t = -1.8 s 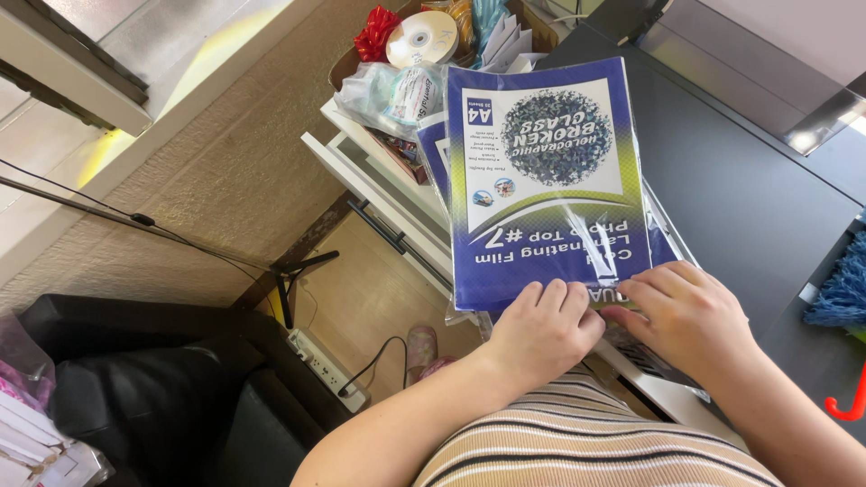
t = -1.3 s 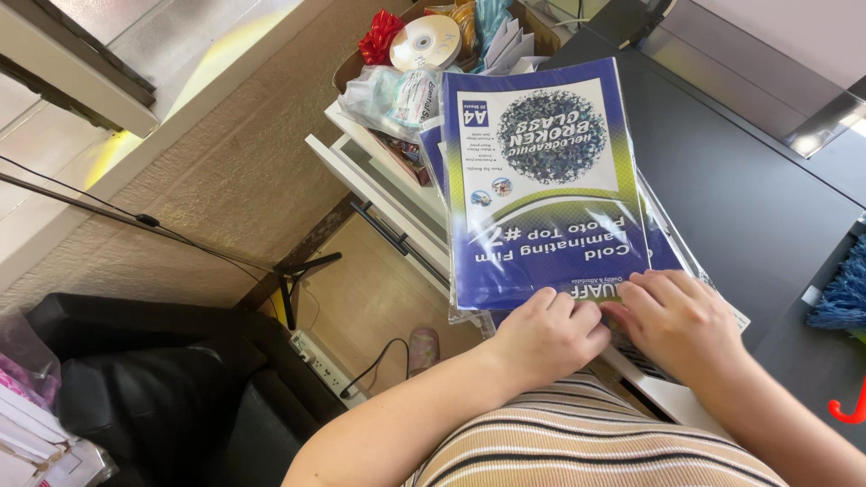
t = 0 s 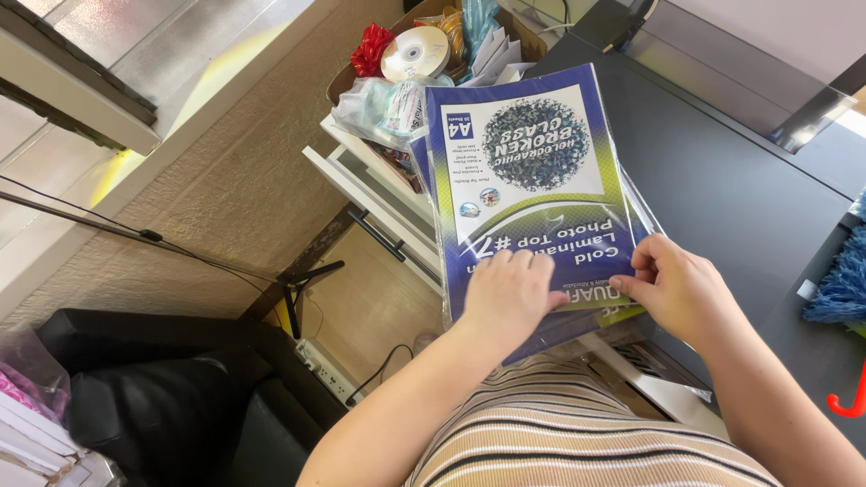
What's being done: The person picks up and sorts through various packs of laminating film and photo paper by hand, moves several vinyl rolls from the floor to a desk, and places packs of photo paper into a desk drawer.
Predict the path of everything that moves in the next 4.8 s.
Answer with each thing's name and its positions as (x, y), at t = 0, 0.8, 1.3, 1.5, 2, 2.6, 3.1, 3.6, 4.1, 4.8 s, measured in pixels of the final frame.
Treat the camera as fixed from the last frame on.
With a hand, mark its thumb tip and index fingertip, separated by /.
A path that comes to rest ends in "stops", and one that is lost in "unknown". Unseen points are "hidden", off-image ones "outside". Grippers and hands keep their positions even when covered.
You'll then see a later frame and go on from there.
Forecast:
stack of blue laminating film packs: (530, 196) (530, 199) (552, 228) (549, 220) (544, 216) (546, 226) (492, 235) (389, 285) (372, 288) (415, 339)
left hand: (573, 307)/(540, 283) (464, 305)/(456, 265) (525, 333)/(504, 272) (481, 277)/(442, 250) (490, 268)/(493, 248) (496, 294)/(504, 260) (384, 333)/(412, 291) (224, 250)/(258, 198) (268, 246)/(295, 219) (261, 244)/(308, 251)
right hand: (618, 291)/(647, 285) (641, 279)/(655, 268) (588, 344)/(551, 308) (571, 349)/(541, 299) (632, 236)/(657, 201) (653, 222)/(659, 191) (590, 276)/(570, 273) (481, 344)/(480, 302) (463, 328)/(457, 308) (493, 380)/(486, 355)

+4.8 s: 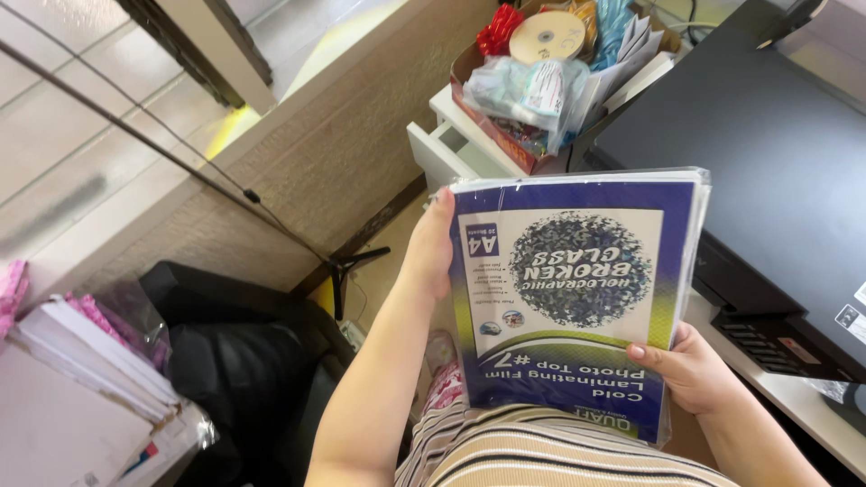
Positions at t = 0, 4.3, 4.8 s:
white middle desk drawer: hidden (510, 247) (476, 264)
left hand: (444, 197)/(478, 210) (515, 242)/(514, 238) (461, 287)/(460, 286)

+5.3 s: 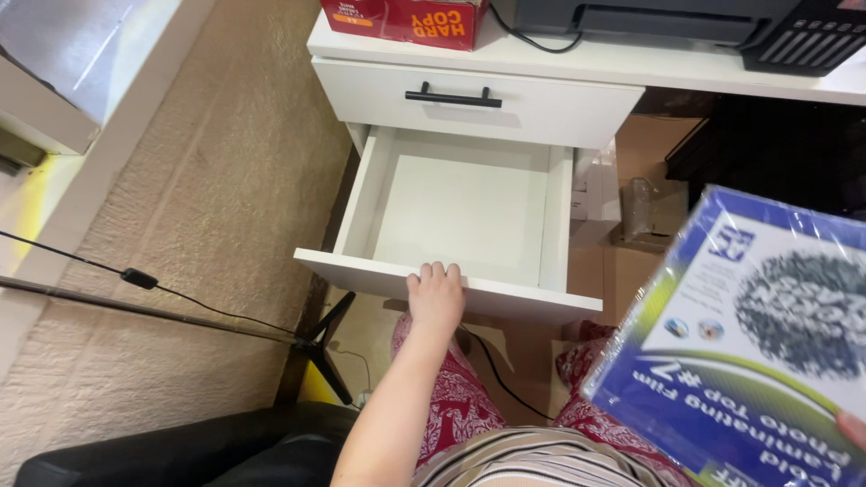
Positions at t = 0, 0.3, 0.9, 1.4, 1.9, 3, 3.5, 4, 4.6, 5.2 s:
stack of blue laminating film packs: (751, 352) (687, 287) (542, 285) (504, 246) (458, 224) (433, 216) (431, 209) (436, 215) (433, 196) (429, 193)
white middle desk drawer: (453, 230) (448, 235) (425, 213) (425, 213) (425, 213) (425, 202) (423, 200) stops
left hand: (457, 293)/(452, 287) (467, 314)/(449, 307) (471, 309)/(472, 291) (449, 254)/(448, 248) (419, 251)/(405, 248) (403, 261)/(400, 267) stops
right hand: (835, 408)/(786, 412) (757, 339)/(753, 308) (604, 305)/(600, 284) (559, 282)/(549, 281) (492, 261)/(497, 249) (462, 254)/(474, 254) (459, 278)/(460, 249) (454, 291)/(448, 278) (450, 260)/(445, 255) (444, 258)/(436, 251)

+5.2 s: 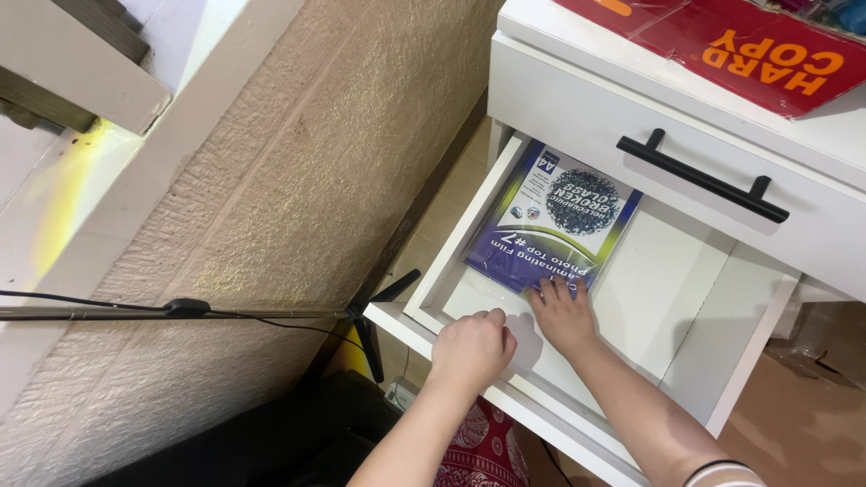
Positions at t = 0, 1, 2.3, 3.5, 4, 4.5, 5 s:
stack of blue laminating film packs: (558, 223) (573, 251) (590, 225) (586, 222) (588, 229) (581, 289) (575, 283)
white middle desk drawer: (585, 314) (597, 313) (600, 312) (612, 317) (605, 316) (602, 321) (604, 324)
right hand: (545, 312)/(537, 298) (604, 320)/(613, 300) (588, 290)/(553, 273) (637, 290)/(637, 286) (628, 304)/(631, 292) (552, 376)/(545, 375) (597, 341)/(608, 348)

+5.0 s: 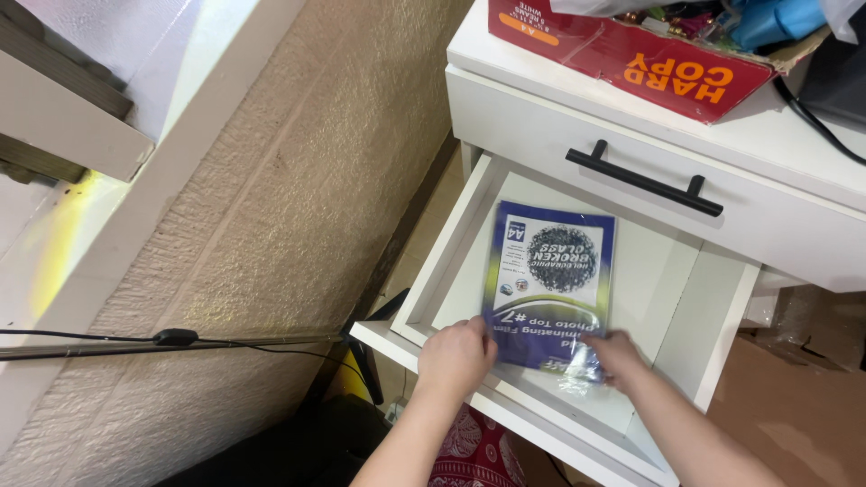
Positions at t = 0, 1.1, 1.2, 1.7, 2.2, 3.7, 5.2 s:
stack of blue laminating film packs: (551, 287) (527, 236) (528, 238) (524, 239) (527, 260) (517, 237) (521, 238)
white middle desk drawer: (558, 318) (554, 323) (556, 320) (553, 318) (550, 303) (534, 324) (535, 304)
left hand: (487, 350)/(480, 349) (481, 348)/(472, 354) (482, 348)/(474, 353) (481, 346)/(474, 353) (480, 348)/(475, 356) (555, 328)/(559, 311) (608, 442)/(581, 428)
right hand: (580, 341)/(592, 348) (547, 309)/(562, 292) (546, 309)/(555, 296) (551, 309)/(562, 294) (591, 452)/(585, 413) outside/(610, 460) outside/(602, 465)

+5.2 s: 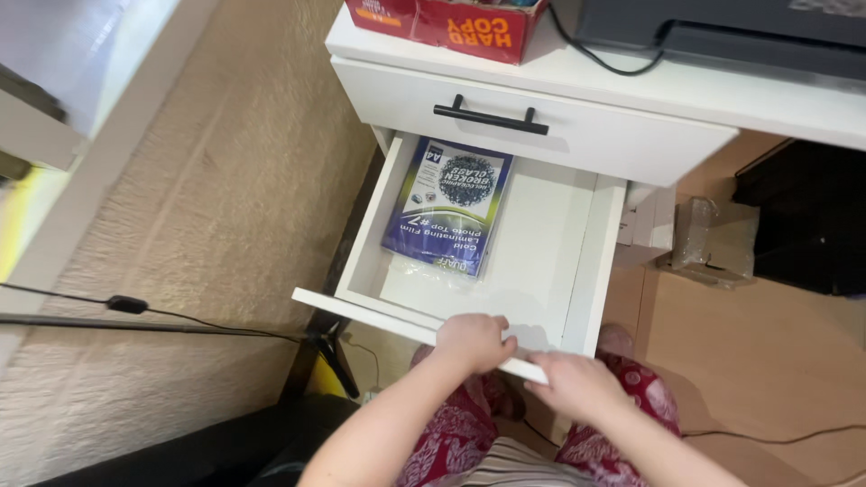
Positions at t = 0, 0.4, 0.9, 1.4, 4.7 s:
white middle desk drawer: (467, 264) (468, 283) (467, 259) (467, 259) hidden
left hand: (517, 342)/(502, 343) (509, 345)/(491, 348) (478, 433)/(470, 438) outside outside
right hand: (531, 392)/(523, 369) (512, 387)/(514, 363) (678, 317)/(670, 299) (655, 242)/(631, 228) unknown

